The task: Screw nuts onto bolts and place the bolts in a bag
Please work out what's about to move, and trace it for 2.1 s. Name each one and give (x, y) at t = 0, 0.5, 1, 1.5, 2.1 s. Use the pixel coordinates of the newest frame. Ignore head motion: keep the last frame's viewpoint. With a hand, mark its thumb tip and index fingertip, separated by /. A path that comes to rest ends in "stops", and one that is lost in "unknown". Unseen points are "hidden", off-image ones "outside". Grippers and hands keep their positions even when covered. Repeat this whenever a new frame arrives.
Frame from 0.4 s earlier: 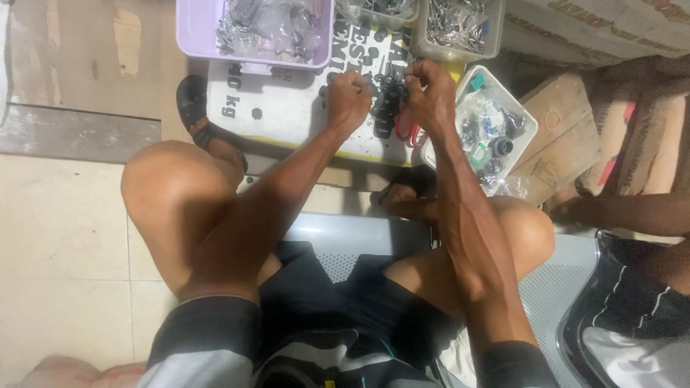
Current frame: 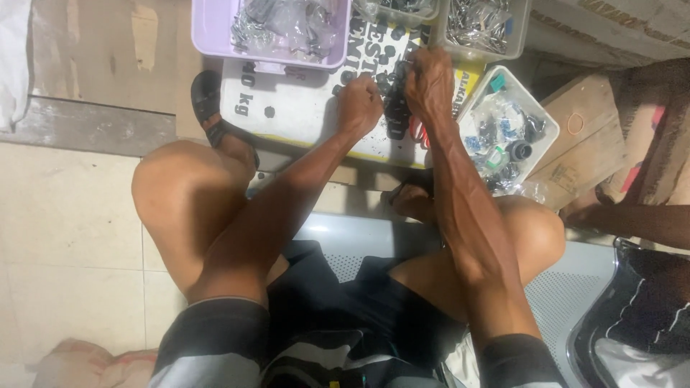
small bolt with black nut: (404, 70) (410, 79) (401, 88) (412, 78) (403, 90)
left hand: (368, 96)/(376, 101) (372, 94)/(376, 97) (376, 95)/(380, 96) (374, 77)/(386, 81) (387, 82)/(392, 77)
right hand: (421, 60)/(411, 67) (416, 80)/(408, 82) (407, 86)/(406, 90) (415, 79)/(418, 76) (413, 91)/(404, 84)

